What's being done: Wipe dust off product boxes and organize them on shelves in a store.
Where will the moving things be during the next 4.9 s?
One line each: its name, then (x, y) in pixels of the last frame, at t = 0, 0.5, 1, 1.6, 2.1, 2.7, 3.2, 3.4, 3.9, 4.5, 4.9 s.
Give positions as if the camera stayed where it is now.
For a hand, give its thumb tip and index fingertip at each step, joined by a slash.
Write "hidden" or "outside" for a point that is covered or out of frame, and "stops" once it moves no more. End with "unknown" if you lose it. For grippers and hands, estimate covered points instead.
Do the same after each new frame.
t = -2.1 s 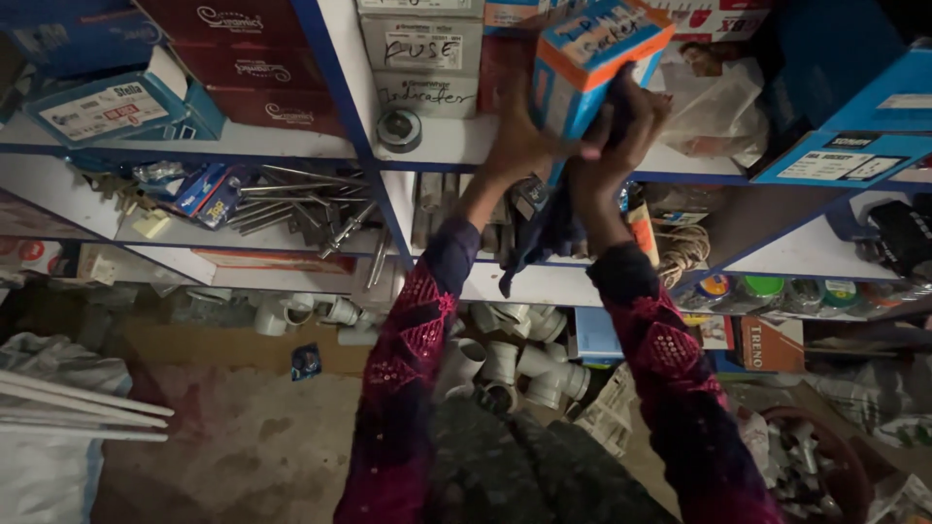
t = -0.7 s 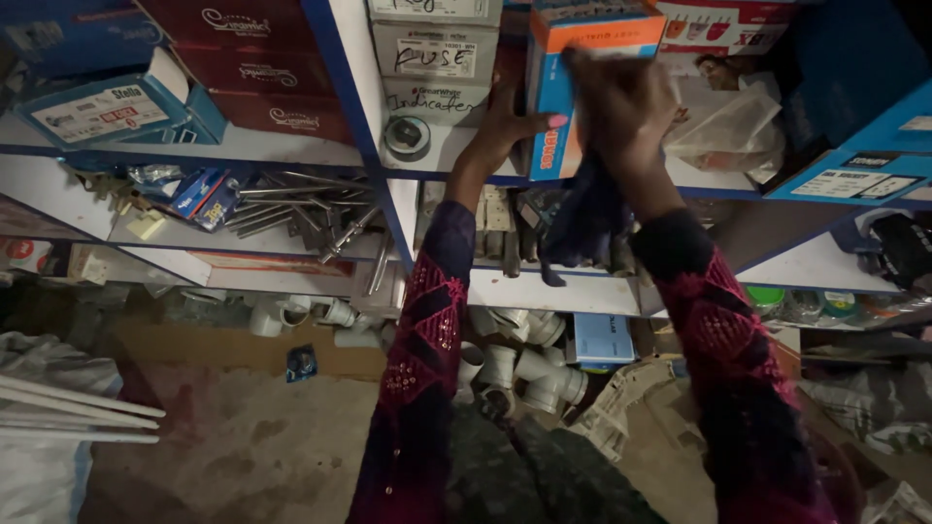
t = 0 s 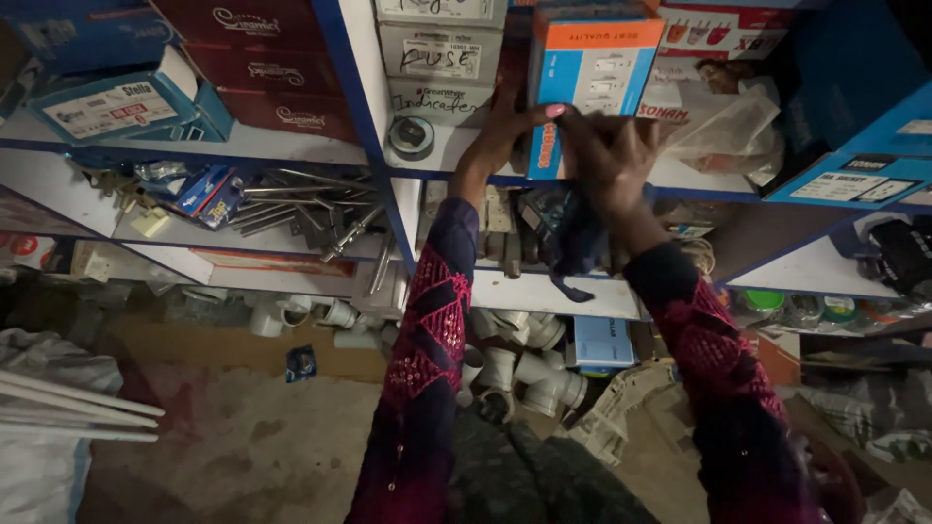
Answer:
blue and orange socket box: (585, 90) (587, 95) (585, 95) (586, 88) (580, 104) (571, 111) (574, 109) (572, 112) (587, 112) (567, 139) (558, 135)
dark blue dusting cloth: (580, 236) (586, 243) (599, 237) (595, 206) (607, 220) (591, 247) (592, 239) (601, 237) (600, 244) (597, 257) (558, 256)
left hand: (554, 112)/(527, 73) (549, 115)/(527, 74) (553, 115)/(522, 78) (556, 113)/(527, 63) (545, 163)/(534, 78) (540, 170)/(531, 86) (536, 170)/(524, 86) (535, 169)/(522, 84) (553, 166)/(556, 79) (513, 172)/(555, 105) (516, 180)/(504, 112)
right hand: (571, 145)/(561, 121) (599, 158)/(594, 143) (599, 135)/(591, 120) (657, 81)/(665, 60) (677, 87)/(682, 70) (607, 113)/(604, 88) (595, 123)/(589, 98) (611, 103)/(609, 77) (625, 119)/(625, 106) (623, 152)/(613, 133) (566, 163)/(562, 150)

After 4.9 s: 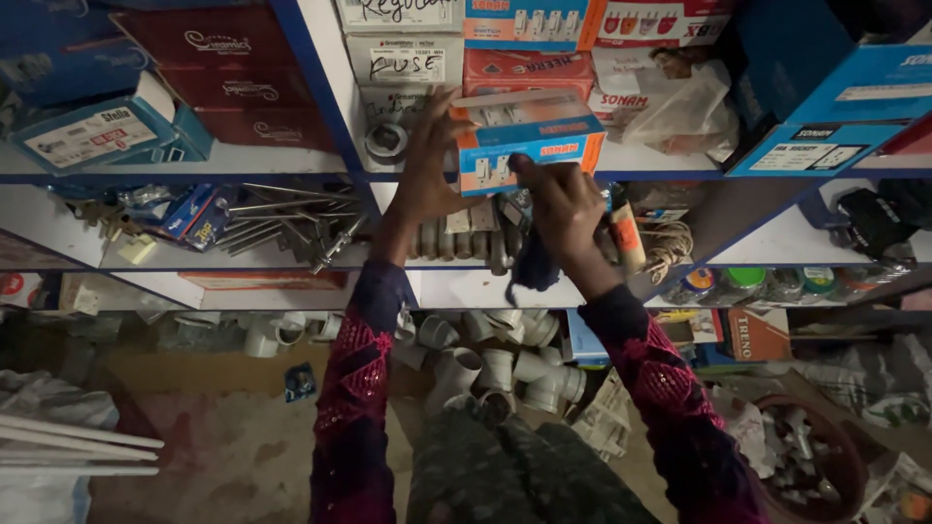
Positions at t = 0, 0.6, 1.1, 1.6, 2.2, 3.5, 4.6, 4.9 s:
blue and orange socket box: (527, 143) (549, 149) (549, 148) (528, 121) (556, 138) (562, 121) (562, 107) (561, 102)
dark blue dusting cloth: (536, 259) (545, 267) (517, 267) (608, 244) (557, 262) (601, 250) (572, 212) (574, 206)
left hand: (491, 188)/(473, 124) (508, 190)/(490, 131) (498, 178)/(489, 130) (522, 157)/(530, 85) (541, 185)/(579, 105) (568, 169)/(520, 71) (520, 131)/(499, 83) (516, 131)/(500, 82)
right hand: (537, 169)/(532, 157) (564, 182)/(549, 151) (529, 184)/(514, 162) (636, 139)/(644, 118) (590, 146)/(593, 124) (639, 132)/(645, 114) (557, 124)/(546, 104) (554, 97)/(545, 74)

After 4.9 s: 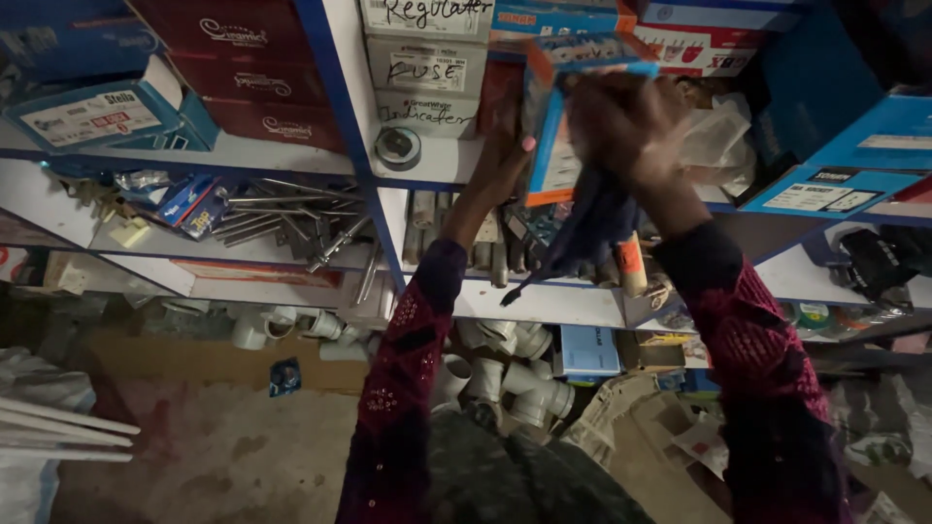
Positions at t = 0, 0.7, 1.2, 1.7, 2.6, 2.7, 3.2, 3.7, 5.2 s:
blue and orange socket box: (580, 114) (588, 112) (590, 114) (588, 114) (604, 119) (601, 137) (597, 142) (595, 145) (584, 153)
dark blue dusting cloth: (590, 221) (581, 252) (601, 241) (594, 223) (626, 241) (626, 247) (598, 264) (615, 266) (538, 279)
left hand: (533, 139)/(519, 89) (556, 134)/(533, 100) (559, 137)/(534, 95) (559, 135)/(540, 92) (563, 176)/(549, 100) (557, 180)/(559, 113) (550, 184)/(545, 115) (548, 185)/(544, 117) (544, 181)/(528, 116)
right hand: (577, 109)/(571, 86) (589, 184)/(576, 179) (588, 157)/(579, 143) (612, 100)/(620, 103) (693, 126)/(703, 119) (672, 134)/(682, 127) (629, 147)/(630, 138) (637, 156)/(642, 149) (548, 172)/(539, 144)

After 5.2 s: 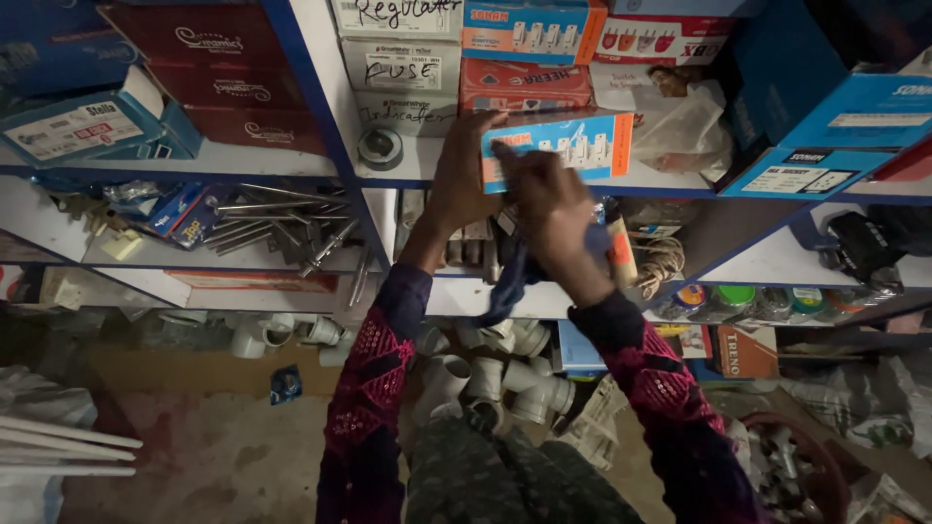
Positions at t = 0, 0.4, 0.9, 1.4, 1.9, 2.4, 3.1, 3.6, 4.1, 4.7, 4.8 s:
blue and orange socket box: (556, 148) (553, 146) (555, 155) (543, 160) (549, 154) (536, 125) (544, 128) stops
dark blue dusting cloth: (515, 274) (516, 268) (593, 259) (575, 279) (579, 272) (555, 255) (534, 267) (507, 255) (541, 255) (558, 263) (543, 273)
left hand: (520, 178)/(498, 114) (522, 179)/(498, 107) (538, 201)/(488, 126) (508, 198)/(468, 166) (517, 216)/(483, 169) (487, 178)/(459, 88) (494, 179)/(473, 96) (488, 179)/(470, 102) (493, 178)/(470, 95) (496, 178)/(465, 89) (498, 167)/(465, 89)
right hand: (520, 168)/(509, 140) (534, 178)/(515, 154) (636, 151)/(642, 130) (622, 180)/(629, 162) (626, 186)/(633, 171) (588, 147)/(596, 141) (540, 184)/(534, 169) (503, 161)/(498, 146) (573, 151)/(577, 151) (590, 162)/(588, 154) (551, 180)/(538, 165)

